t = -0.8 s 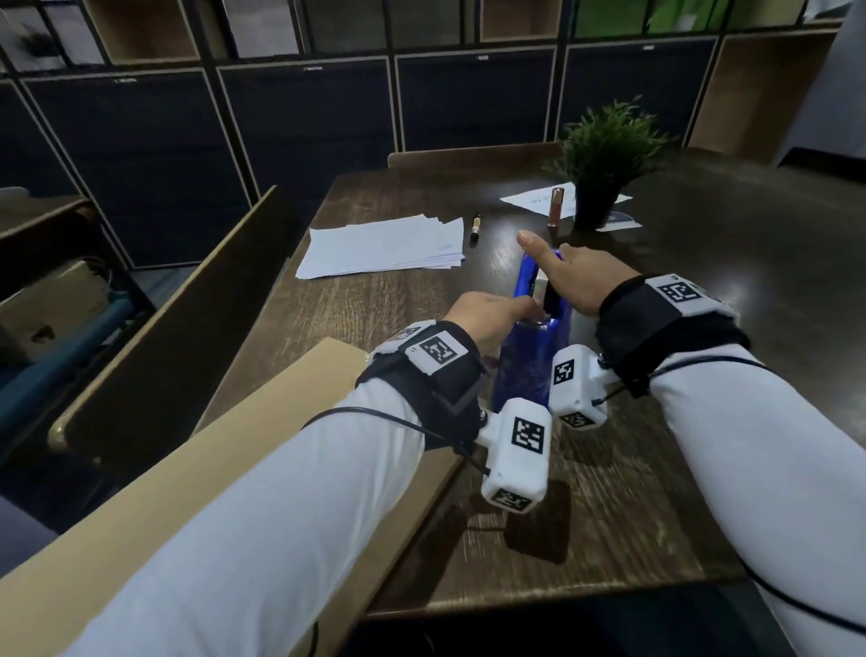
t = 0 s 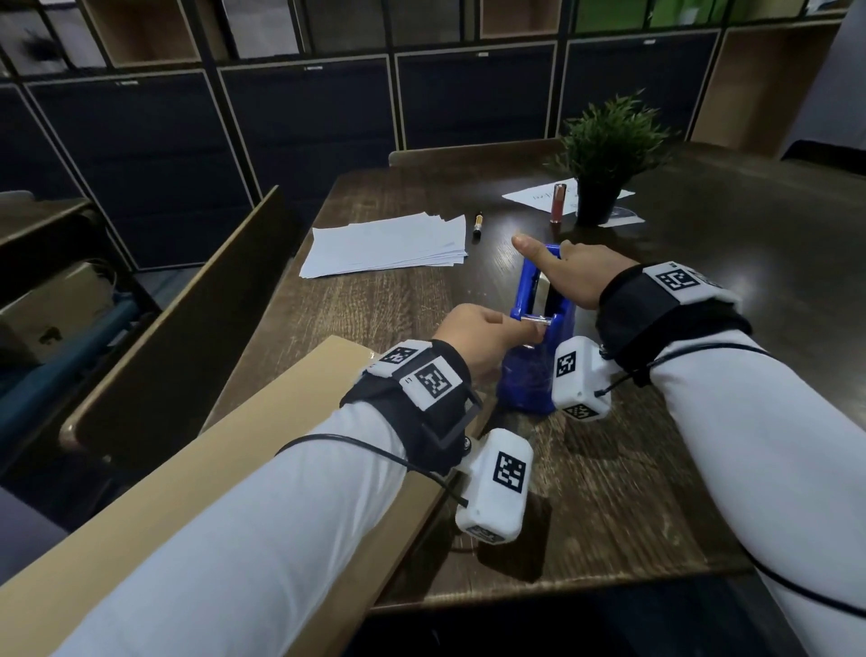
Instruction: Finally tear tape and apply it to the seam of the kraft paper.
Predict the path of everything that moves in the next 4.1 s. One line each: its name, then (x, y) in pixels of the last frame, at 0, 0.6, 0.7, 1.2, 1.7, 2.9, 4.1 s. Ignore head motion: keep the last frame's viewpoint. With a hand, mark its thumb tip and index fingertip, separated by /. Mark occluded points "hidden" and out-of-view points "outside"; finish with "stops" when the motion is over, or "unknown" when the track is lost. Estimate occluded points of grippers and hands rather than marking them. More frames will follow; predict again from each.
piece of clear tape: (537, 320) (419, 284) (408, 293) (380, 301) (379, 302) (368, 370) (363, 372)
left hand: (543, 331)/(535, 342) (398, 284)/(426, 296) (381, 290)/(411, 298) (353, 302)/(381, 307) (337, 357)/(362, 353) (329, 422)/(346, 385) (326, 404)/(360, 377)
right hand: (515, 238)/(558, 277) (455, 261)/(453, 267) (426, 274)/(425, 282) (375, 287)/(384, 296) (385, 292)/(382, 303) (370, 360)/(375, 365) (374, 361)/(377, 365)

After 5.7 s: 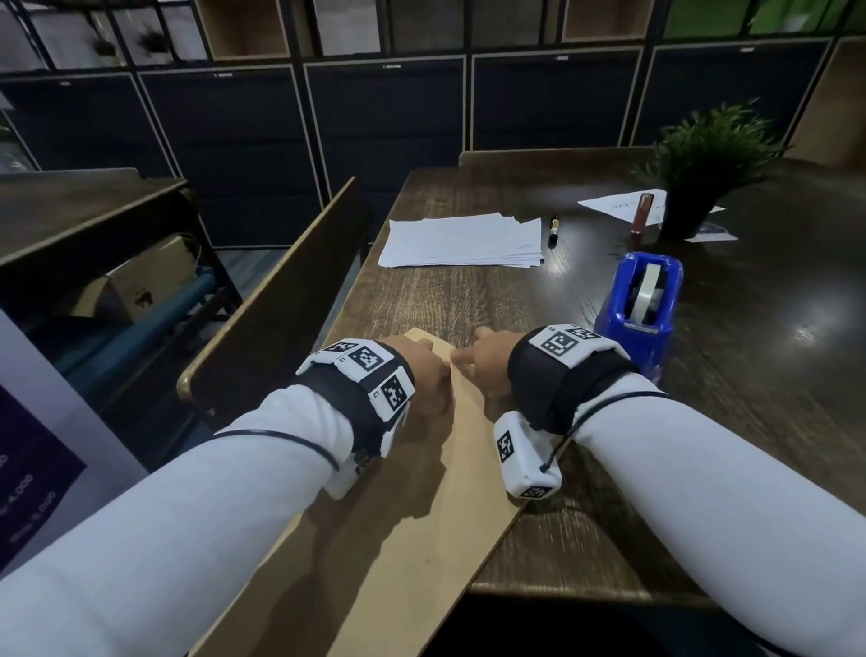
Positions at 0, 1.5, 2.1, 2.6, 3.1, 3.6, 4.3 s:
blue tape dispenser: (637, 317) (637, 317) (637, 317) (645, 316) (624, 256) (612, 230) (609, 220)
brown kraft paper: (386, 501) (429, 455) (424, 431) stops
left hand: (449, 393)/(444, 370) (459, 363)/(436, 343) (602, 287)/(585, 305) (620, 287)/(616, 316) (622, 236)/(604, 266) (613, 213)/(595, 235) (610, 201)/(592, 221)
right hand: (488, 376)/(466, 349) (497, 394)/(497, 394) (615, 278)/(677, 249) (639, 304)/(634, 320) (638, 258)/(638, 255) (631, 231)/(631, 229) (627, 221)/(626, 219)

